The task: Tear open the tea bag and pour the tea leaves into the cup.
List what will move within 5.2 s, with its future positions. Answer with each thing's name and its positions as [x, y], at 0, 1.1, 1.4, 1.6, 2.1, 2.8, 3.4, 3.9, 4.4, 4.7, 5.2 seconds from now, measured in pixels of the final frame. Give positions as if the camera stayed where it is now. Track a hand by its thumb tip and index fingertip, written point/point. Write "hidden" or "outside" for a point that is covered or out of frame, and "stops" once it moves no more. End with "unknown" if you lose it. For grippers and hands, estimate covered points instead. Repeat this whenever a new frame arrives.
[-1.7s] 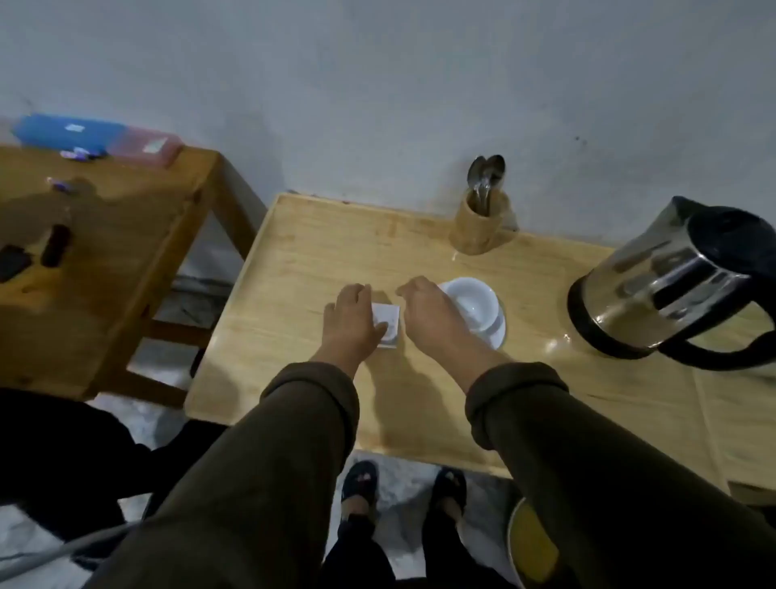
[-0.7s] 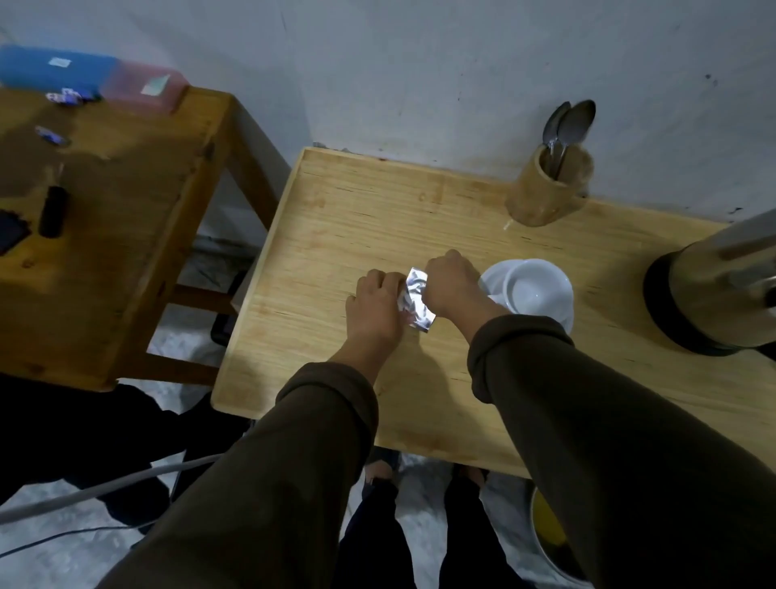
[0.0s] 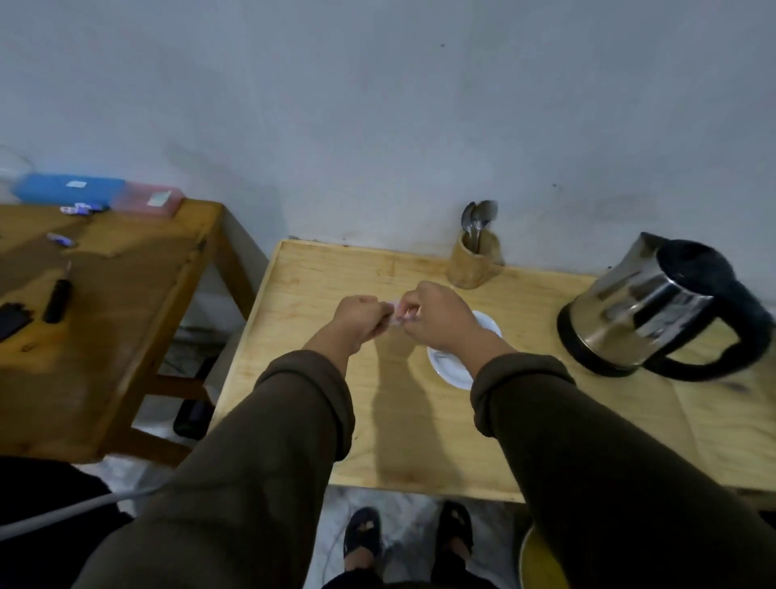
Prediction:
silver foil tea sachet: [395, 315] [495, 301] [501, 299] [492, 301] [491, 299] [503, 300] [483, 305] [472, 336] [476, 338] [478, 332] [478, 330]
left hand: [392, 308]/[387, 304] [483, 272]/[494, 280] [486, 273]/[501, 281] [478, 281]/[494, 282] [486, 277]/[496, 281] [492, 276]/[507, 281] [468, 281]/[485, 292] [459, 323]/[453, 332] [464, 311]/[450, 320] [473, 315]/[464, 324] [459, 315]/[456, 316]
right hand: [402, 319]/[397, 316] [502, 268]/[493, 273] [508, 265]/[502, 268] [502, 269]/[495, 271] [495, 267]/[489, 270] [507, 274]/[509, 276] [496, 287]/[496, 286] [492, 324]/[483, 322] [479, 353]/[479, 327] [498, 337]/[501, 333] [490, 332]/[506, 329]

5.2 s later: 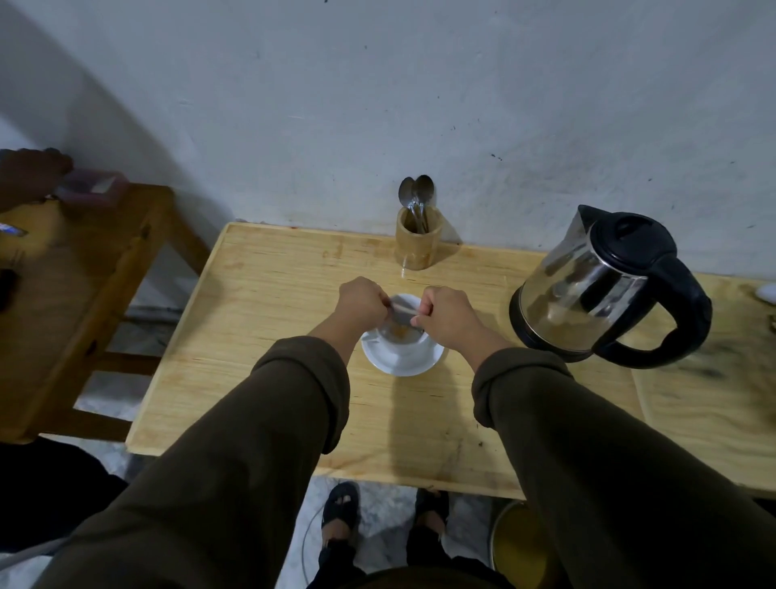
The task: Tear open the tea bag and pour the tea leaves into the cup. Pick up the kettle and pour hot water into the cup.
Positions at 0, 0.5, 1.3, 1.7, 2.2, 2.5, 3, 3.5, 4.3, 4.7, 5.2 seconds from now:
silver foil tea sachet: [401, 316] [401, 313] [402, 314] [403, 311] [404, 310] [404, 309] [403, 310] [398, 311] [338, 322] [321, 346] [323, 350]
left hand: [384, 300]/[386, 301] [380, 308]/[383, 306] [384, 310]/[387, 311] [393, 306]/[389, 304] [389, 307]/[387, 306] [388, 308]/[385, 305] [390, 302]/[386, 301] [381, 304]/[381, 302] [286, 323]/[317, 319] [293, 366]/[296, 370] [297, 345]/[309, 327]
right hand: [416, 317]/[424, 315] [412, 322]/[420, 319] [414, 315]/[412, 312] [411, 317]/[409, 305] [415, 313]/[415, 307] [416, 309]/[417, 308] [418, 302]/[413, 303] [404, 310]/[407, 303] [342, 338]/[343, 331] [322, 359]/[324, 363] [325, 342]/[324, 336]

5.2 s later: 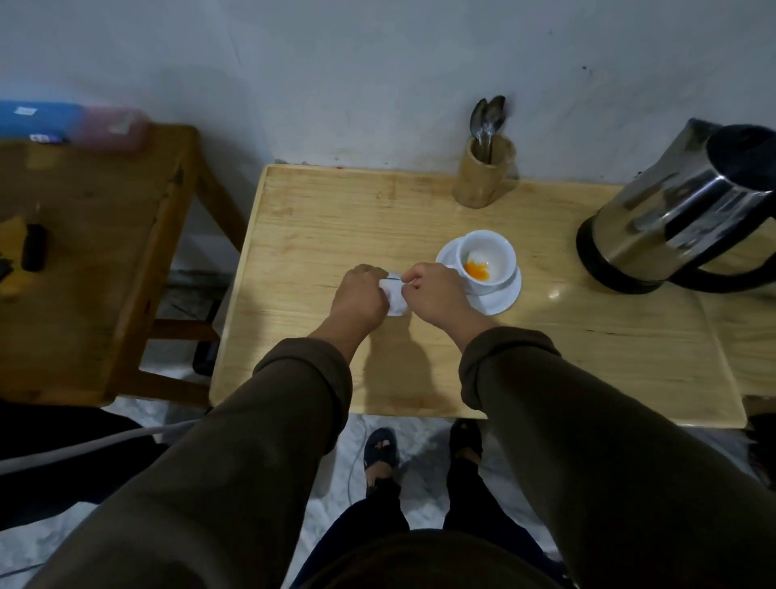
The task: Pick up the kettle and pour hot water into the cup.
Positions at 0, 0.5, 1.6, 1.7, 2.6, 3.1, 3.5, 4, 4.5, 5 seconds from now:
steel electric kettle with black handle: [687, 213] [687, 213] [667, 210] [666, 207] [598, 214] [590, 222] [589, 219] [581, 218] [584, 217] [587, 214]
left hand: [375, 289]/[381, 272] [470, 259]/[463, 252] [515, 323]/[501, 305] [510, 321]/[502, 303] [503, 284]/[442, 258] [511, 281]/[459, 255] stops
right hand: [410, 284]/[403, 278] [607, 180]/[591, 170] outside outside [704, 166]/[689, 150] [677, 162]/[668, 153] [659, 159]/[637, 148] [631, 159]/[611, 144] [634, 155]/[612, 146] [644, 146]/[620, 136]

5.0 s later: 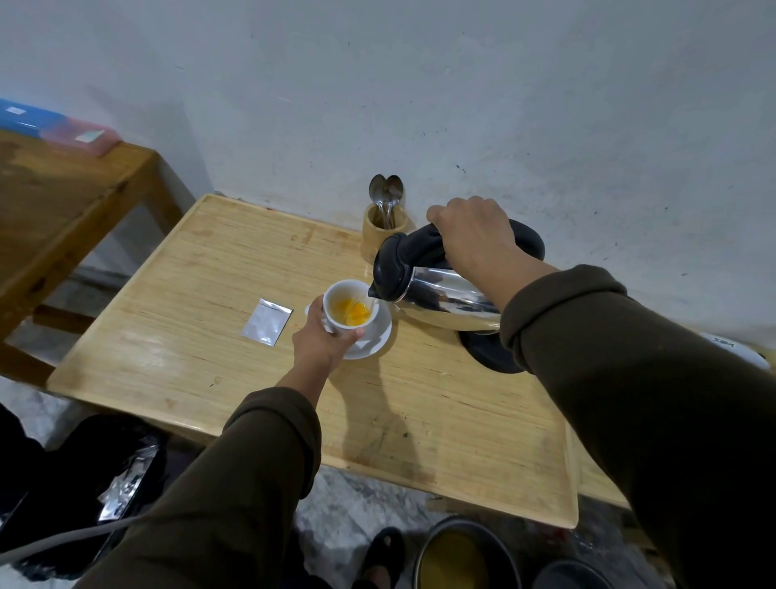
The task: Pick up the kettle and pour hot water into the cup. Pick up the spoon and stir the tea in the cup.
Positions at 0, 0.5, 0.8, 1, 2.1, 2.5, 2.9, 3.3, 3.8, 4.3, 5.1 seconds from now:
steel electric kettle with black handle: [446, 283] [450, 281] [451, 282] [453, 281] [451, 278] [450, 280] [451, 285] [465, 285] [516, 286] [510, 285] [510, 288]
left hand: [366, 329]/[328, 296] [365, 327]/[328, 296] [365, 328]/[328, 297] [366, 328]/[329, 297] [365, 328]/[330, 297] [365, 328]/[330, 296] [366, 328]/[320, 293] [353, 337]/[310, 315] [368, 372]/[356, 350] [373, 365]/[363, 354] [367, 352]/[353, 341]
right hand: [450, 224]/[439, 214] [455, 220]/[444, 211] [457, 221]/[447, 210] [456, 219]/[447, 209] [453, 213]/[443, 206] [447, 220]/[438, 211] [473, 224]/[461, 214] [519, 249]/[514, 237] [598, 300]/[608, 284] [595, 315]/[608, 299] [586, 332]/[609, 323]

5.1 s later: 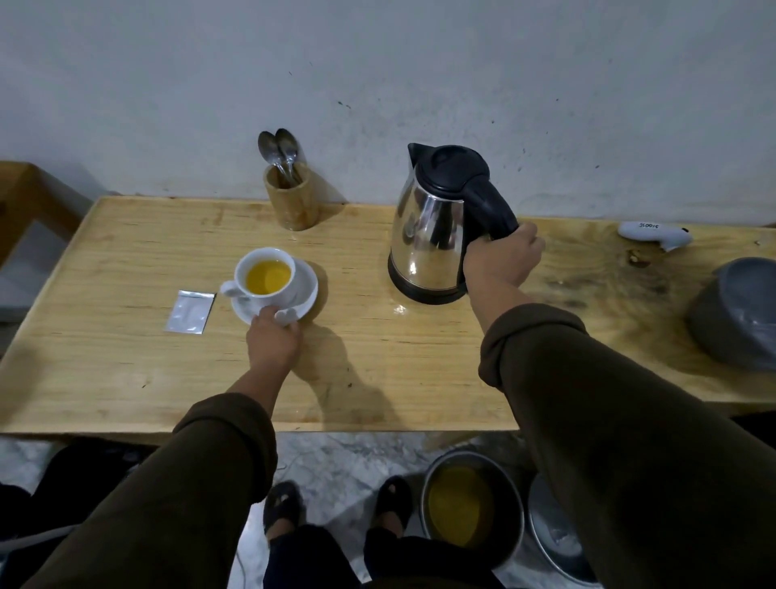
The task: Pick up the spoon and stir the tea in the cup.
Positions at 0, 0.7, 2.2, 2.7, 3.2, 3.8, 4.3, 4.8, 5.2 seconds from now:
steel electric kettle with black handle: [439, 222] [474, 218] stops
metal spoon: [289, 155] [289, 155] [289, 155] [281, 157] [278, 148] [259, 106] [247, 238] [259, 256] [260, 260]
left hand: [292, 315]/[279, 308] [258, 310]/[226, 273] [269, 308]/[244, 290] [268, 307]/[245, 290] [269, 308]/[245, 289] [261, 303]/[242, 284] [248, 311]/[231, 273] [240, 310]/[228, 271] [239, 311]/[226, 273]
right hand: [488, 241]/[511, 228] [383, 261]/[406, 250] unknown

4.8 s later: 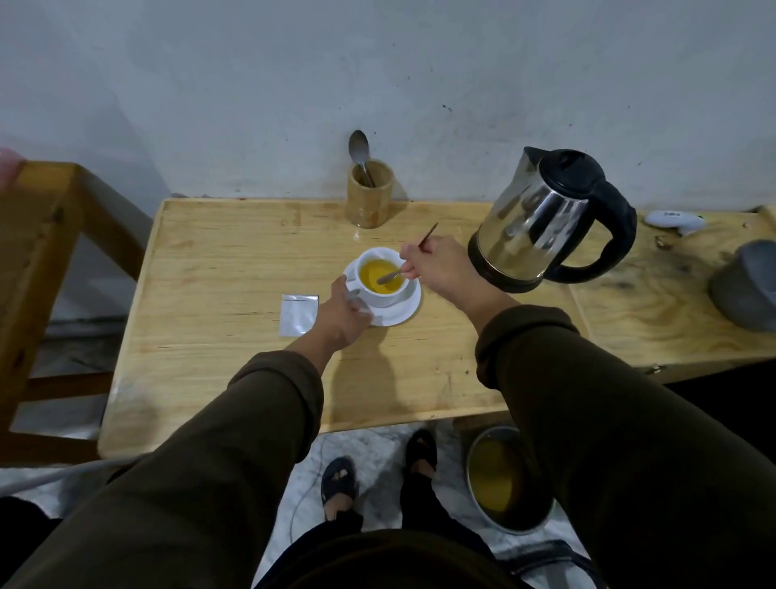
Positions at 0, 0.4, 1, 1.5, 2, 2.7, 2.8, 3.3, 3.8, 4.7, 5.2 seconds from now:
metal spoon: [407, 257] [395, 260] [394, 263] [393, 256] [400, 261] [399, 264] [399, 258] [389, 263] [386, 258] [395, 257] [394, 265]
left hand: [367, 310]/[341, 273] [367, 311]/[340, 274] [366, 311]/[341, 274] [367, 310]/[341, 275] [349, 285]/[344, 277] stops
right hand: [405, 246]/[400, 262] [400, 250]/[391, 259] [389, 247]/[394, 270] [387, 248]/[384, 255] [397, 248]/[395, 256] [395, 250]/[393, 257] [393, 249]/[391, 256] [384, 249]/[382, 257] [383, 246]/[380, 255] [390, 245]/[388, 253] [388, 249]/[386, 256]

